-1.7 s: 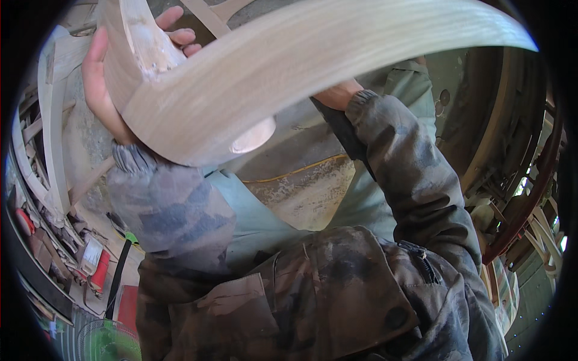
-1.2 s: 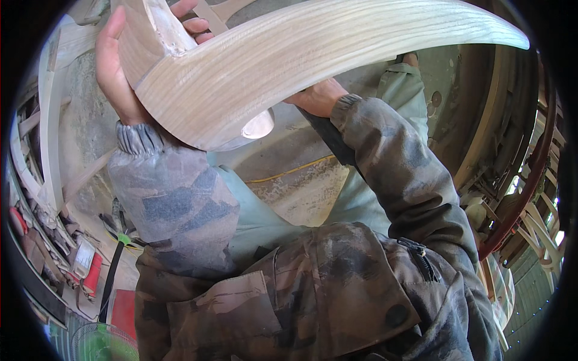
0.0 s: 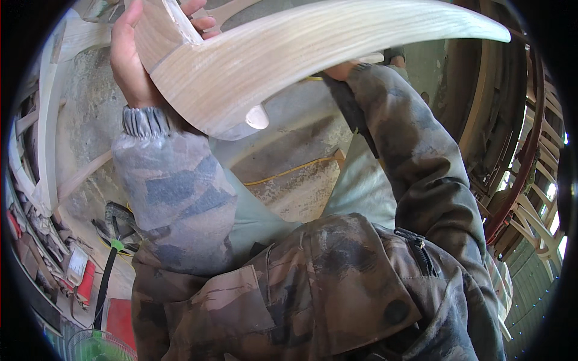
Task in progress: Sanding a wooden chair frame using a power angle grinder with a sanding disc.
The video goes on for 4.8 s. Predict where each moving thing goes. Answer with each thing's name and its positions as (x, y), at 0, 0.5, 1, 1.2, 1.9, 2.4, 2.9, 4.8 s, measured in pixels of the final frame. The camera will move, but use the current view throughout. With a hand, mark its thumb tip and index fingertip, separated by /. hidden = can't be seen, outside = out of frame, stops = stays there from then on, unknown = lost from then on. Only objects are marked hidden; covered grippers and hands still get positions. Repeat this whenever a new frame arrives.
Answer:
pale wooden chair frame: (226, 72) (169, 51) (171, 50) (181, 33) (197, 19) (175, 8) (180, 36) (199, 51)
angle grinder with sanding disc: (343, 99) (297, 90) (339, 85) (351, 85) (408, 83) (435, 158) (438, 157) (444, 177)
right hand: (312, 61)/(333, 47) (280, 90)/(302, 61) (320, 75)/(343, 56) (326, 72)/(348, 60) (406, 63)/(407, 59) (452, 152)/(439, 135) (456, 155)/(447, 139) (464, 178)/(459, 154)

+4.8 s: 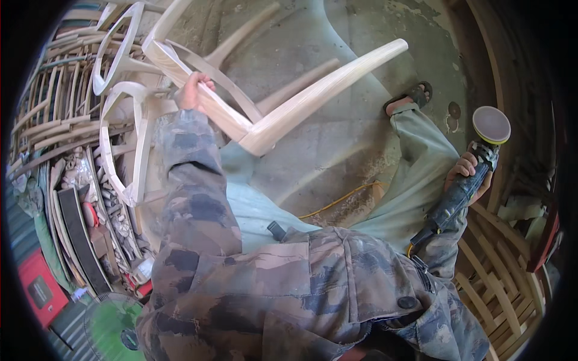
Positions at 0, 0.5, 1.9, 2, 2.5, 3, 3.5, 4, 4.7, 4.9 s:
pale wooden chair frame: (239, 113) (245, 110) (242, 152) (236, 156) (227, 149) (224, 146) (225, 148) (226, 150) stops
angle grinder with sanding disc: (467, 182) (468, 171) (341, 114) (333, 123) (312, 132) (309, 136) (327, 129) (329, 127) (323, 132) (340, 123)
left hand: (206, 74)/(207, 76) (253, 114)/(251, 112) (193, 114)/(221, 98) (194, 130)/(223, 110) (188, 130)/(219, 106) (193, 129)/(226, 103) unknown
right hand: (491, 176)/(476, 150) (489, 161)/(471, 144) (327, 109)/(335, 101) (318, 115)/(329, 105) (303, 135)/(316, 119) (302, 138)/(316, 121) (317, 130)/(332, 115) (319, 128)/(334, 114) (314, 137)/(328, 121) (329, 126)/(344, 110)

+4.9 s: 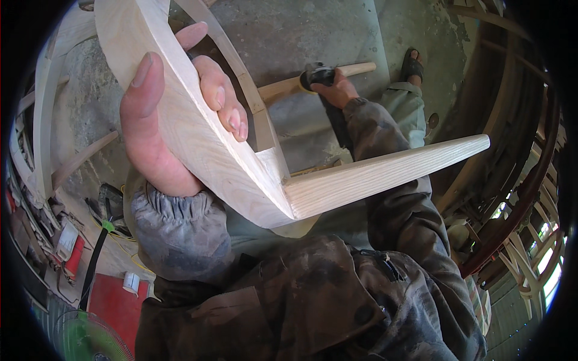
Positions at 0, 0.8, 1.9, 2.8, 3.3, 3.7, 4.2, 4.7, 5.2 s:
pale wooden chair frame: (230, 153) (235, 148) (235, 139) (234, 128) (231, 121) (228, 87) (222, 55) (200, 44) (186, 38)
angle grinder with sanding disc: (323, 88) (288, 94) (332, 87) (355, 82) (295, 98) (345, 122) (299, 95) (292, 96) (352, 91)
left hand: (130, 70)/(214, 26) (132, 25)/outside (132, 10)/outside (128, 3)/outside outside unknown
right hand: (311, 87)/(331, 73) (279, 102)/(296, 81) (322, 89)/(340, 75) (342, 83)/(361, 76) (291, 113)/(306, 85) (337, 86)/(351, 72) (284, 97)/(305, 68) (283, 101)/(305, 73) (335, 80)/(356, 66)

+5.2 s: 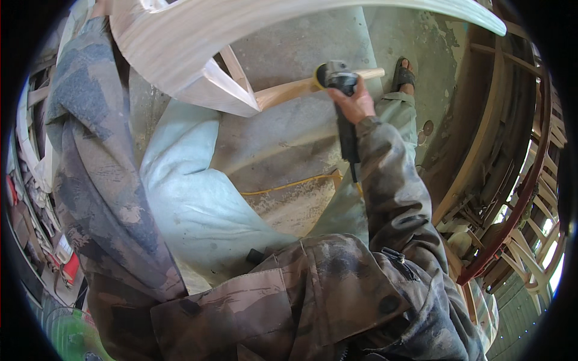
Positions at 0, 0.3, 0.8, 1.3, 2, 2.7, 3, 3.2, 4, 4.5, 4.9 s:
pale wooden chair frame: (190, 50) (177, 45) (223, 37) (244, 55) (247, 166) (266, 195) (231, 159) (238, 158) (212, 58) (220, 92) (176, 99)
angle grinder with sanding disc: (343, 99) (284, 111) (423, 149) (436, 190) (437, 200) (437, 200) (437, 197) (437, 199) (435, 194) (387, 152) (357, 65)
right hand: (326, 89)/(347, 76) (279, 119)/(297, 87) (443, 129)/(429, 124) (457, 196)/(451, 175) (460, 209)/(461, 189) (462, 209)/(460, 188) (463, 206)/(460, 186) (462, 204)/(458, 182) (456, 189)/(442, 172) (395, 131)/(384, 126) (339, 44)/(346, 32)

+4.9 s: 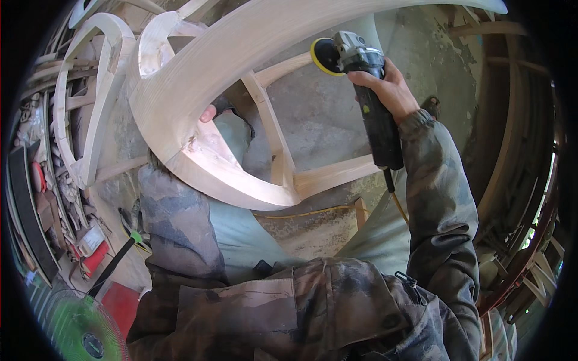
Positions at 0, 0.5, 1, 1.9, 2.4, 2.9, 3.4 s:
pale wooden chair frame: (208, 126) (211, 135) (221, 123) (200, 106) (200, 102) (204, 108) (211, 125)
angle grinder with sanding disc: (370, 95) (454, 179) (403, 241) (293, 71) (280, 76) (290, 74) (333, 59)
left hand: (131, 101)/(177, 72) (122, 58)/(167, 29) (112, 24)/(155, 10) (101, 12)/outside (104, 8)/outside (96, 18)/outside (77, 35)/(111, 11)
right hand: (351, 77)/(359, 63) (472, 164)/(442, 157) (399, 256)/(400, 221) (281, 73)/(299, 56) (270, 80)/(286, 64) (279, 79)/(295, 58) (321, 57)/(339, 46)

